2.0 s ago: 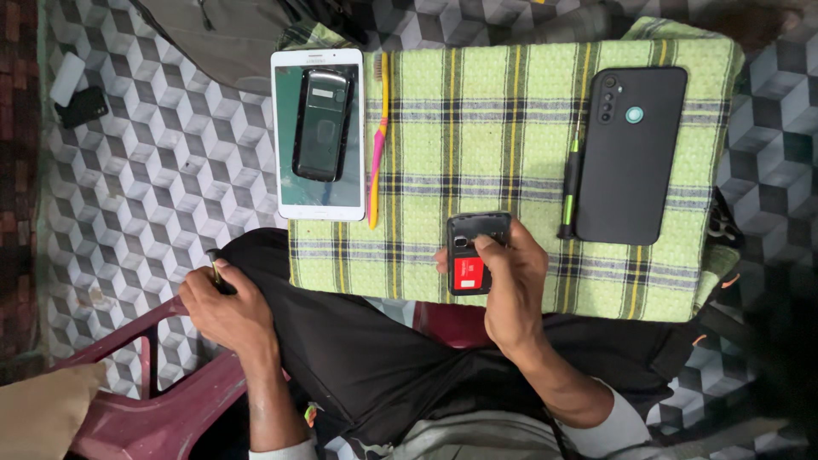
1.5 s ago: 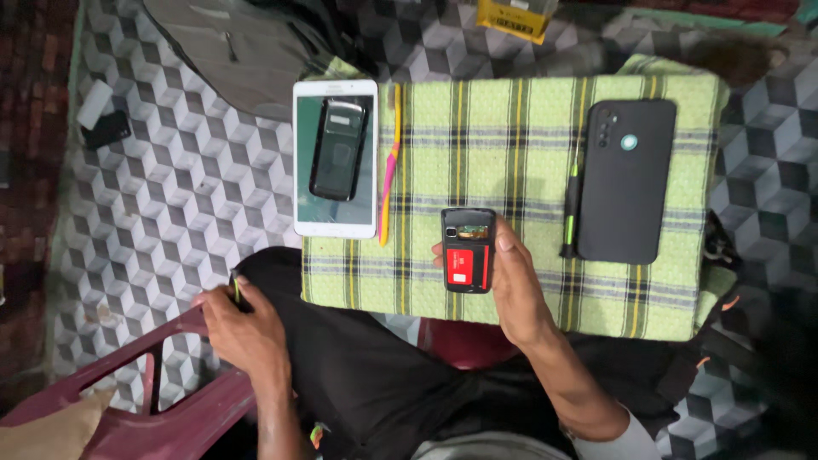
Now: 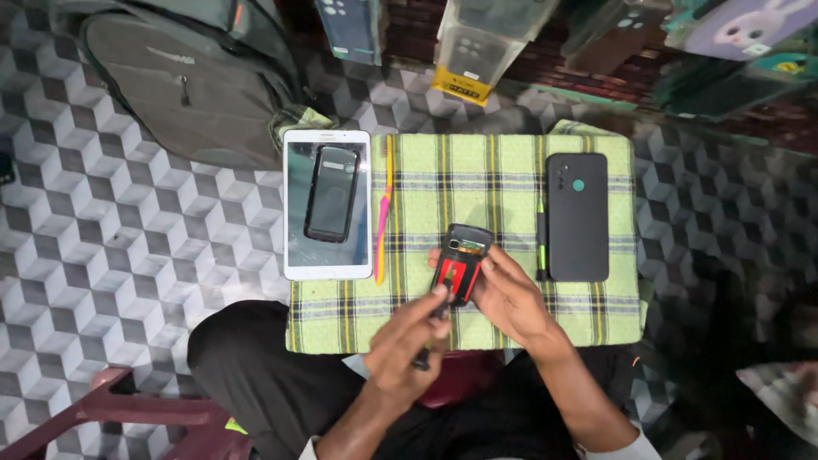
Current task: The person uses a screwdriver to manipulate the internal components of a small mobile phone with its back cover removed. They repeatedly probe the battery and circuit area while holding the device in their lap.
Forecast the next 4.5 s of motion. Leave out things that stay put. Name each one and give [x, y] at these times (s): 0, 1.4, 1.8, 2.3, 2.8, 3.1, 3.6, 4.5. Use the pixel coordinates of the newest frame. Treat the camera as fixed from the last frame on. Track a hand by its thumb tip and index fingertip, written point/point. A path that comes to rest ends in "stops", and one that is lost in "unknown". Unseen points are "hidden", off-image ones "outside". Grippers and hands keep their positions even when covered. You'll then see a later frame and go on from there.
small black phone with red battery label: [460, 264] [456, 260] [456, 262] [452, 266] [452, 272] [449, 264] [448, 280] [449, 250]
green and black screwdriver: [436, 325] [453, 309] [448, 307] [470, 366] [497, 436] outside [471, 381] [444, 300]
left hand: [445, 316]/[435, 316] [458, 316]/[457, 301] [454, 312]/[452, 299] outside/[539, 449] unknown
right hand: [486, 261]/[457, 236] [482, 260]/[454, 234] [482, 261]/[453, 238] [476, 260]/[446, 237] [473, 262]/[446, 243] [471, 256]/[445, 236] [471, 271]/[444, 255] [476, 255]/[449, 229]

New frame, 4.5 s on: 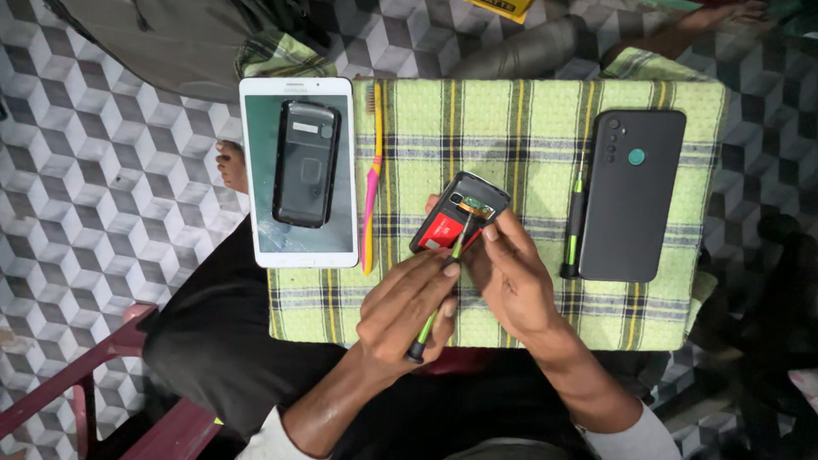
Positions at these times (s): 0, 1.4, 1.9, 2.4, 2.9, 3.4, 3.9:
left hand: [446, 285]/[450, 264] [452, 274]/[454, 250] [451, 273]/[453, 249] [454, 273]/[454, 248] [452, 273]/[452, 247] [446, 271]/[447, 248] [450, 280]/[448, 253]

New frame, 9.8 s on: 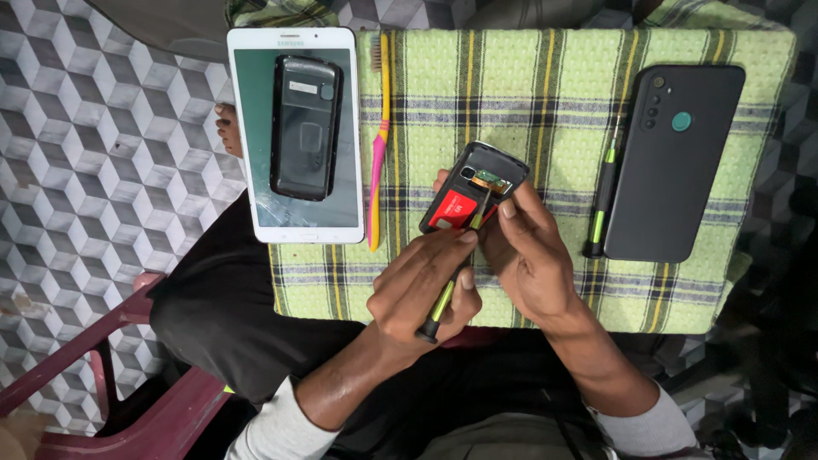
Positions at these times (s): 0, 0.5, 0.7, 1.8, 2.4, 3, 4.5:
small black phone with red battery label: [473, 192] [473, 191] [473, 191] [476, 194] [484, 222] [485, 219] [504, 218]
green and black screwdriver: [456, 264] [454, 261] [454, 261] [436, 276] [330, 243] [346, 273] [425, 209]
left hand: [465, 260]/[464, 231] [463, 255]/[462, 227] [462, 256]/[461, 227] [439, 271]/[439, 244] [346, 241]/[342, 209] [366, 270]/[361, 239] [398, 228]/[407, 204]
right hand: [506, 201]/[473, 163] [505, 202]/[474, 162] [504, 200]/[473, 164] [506, 201]/[474, 161] [463, 219]/[475, 175] [538, 194]/[482, 180] [539, 213]/[502, 170]

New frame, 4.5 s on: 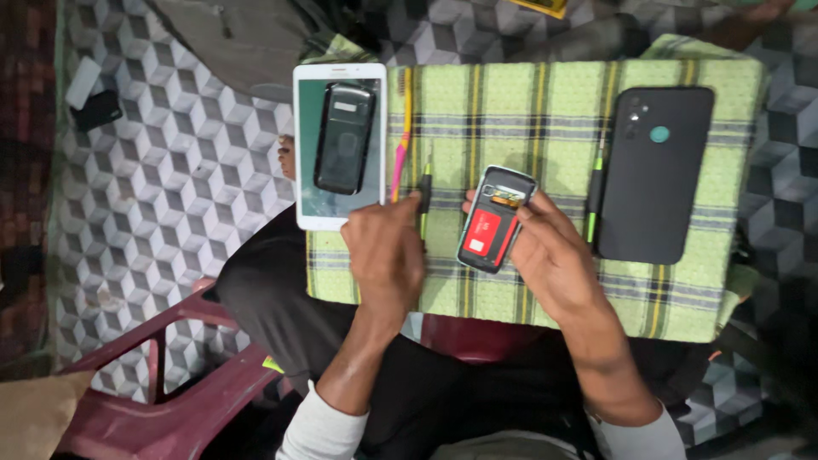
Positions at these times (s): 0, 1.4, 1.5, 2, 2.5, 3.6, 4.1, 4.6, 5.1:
small black phone with red battery label: [495, 220] [495, 217] [496, 219] [496, 224] [494, 228] [501, 239] [491, 236] [483, 235] [483, 235]
green and black screwdriver: [424, 204] [412, 196] [391, 196] [382, 253] [419, 260] [370, 240] [377, 239] [370, 239] [369, 249]
left hand: [403, 221]/[409, 197] [414, 231]/[430, 201] [397, 227]/[416, 202] [397, 260]/[391, 248] [440, 265]/[430, 235] [320, 278]/[374, 217] [313, 274]/[381, 228] [305, 277]/[375, 253] [302, 280]/[374, 271]
right hand: [523, 214]/[495, 180] [525, 211]/[495, 185] [525, 214]/[494, 188] [526, 219]/[493, 194] [524, 221]/[494, 199] [531, 216]/[498, 194] [511, 222]/[495, 197] [495, 227]/[499, 191] [500, 226]/[490, 198]

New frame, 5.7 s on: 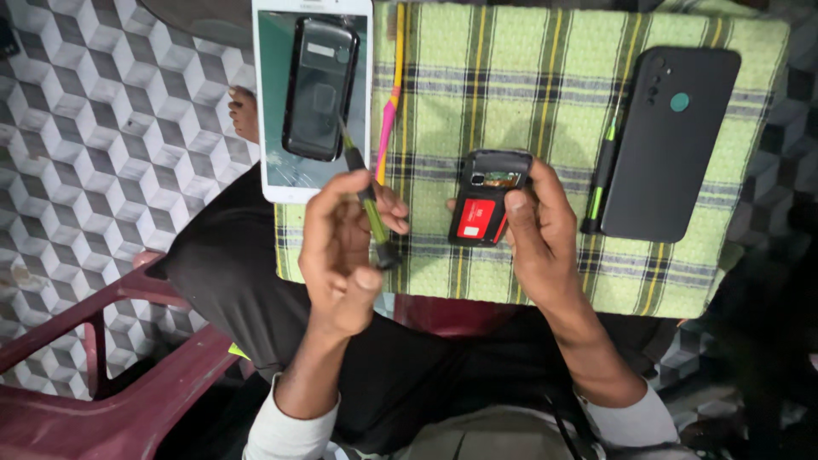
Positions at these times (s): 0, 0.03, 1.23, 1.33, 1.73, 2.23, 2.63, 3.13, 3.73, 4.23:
green and black screwdriver: [366, 195] [367, 199] [383, 210] [387, 208] [374, 196] [379, 180] [370, 209] [388, 212] [409, 219] [406, 208]
left hand: [370, 280]/[361, 178] [377, 289]/[363, 181] [311, 232]/[400, 203] [333, 233]/[405, 198] [411, 179]/[379, 143] [416, 190]/[354, 144] [396, 204]/[312, 226] [398, 219]/[345, 215] [432, 211]/[391, 230] [428, 212]/[380, 228]
right hand: [513, 193]/[496, 160] [512, 194]/[496, 160] [502, 194]/[490, 166] [503, 195]/[490, 166] [498, 193]/[488, 167] [502, 193]/[491, 161] [501, 194]/[491, 164] [498, 197]/[489, 166] stops

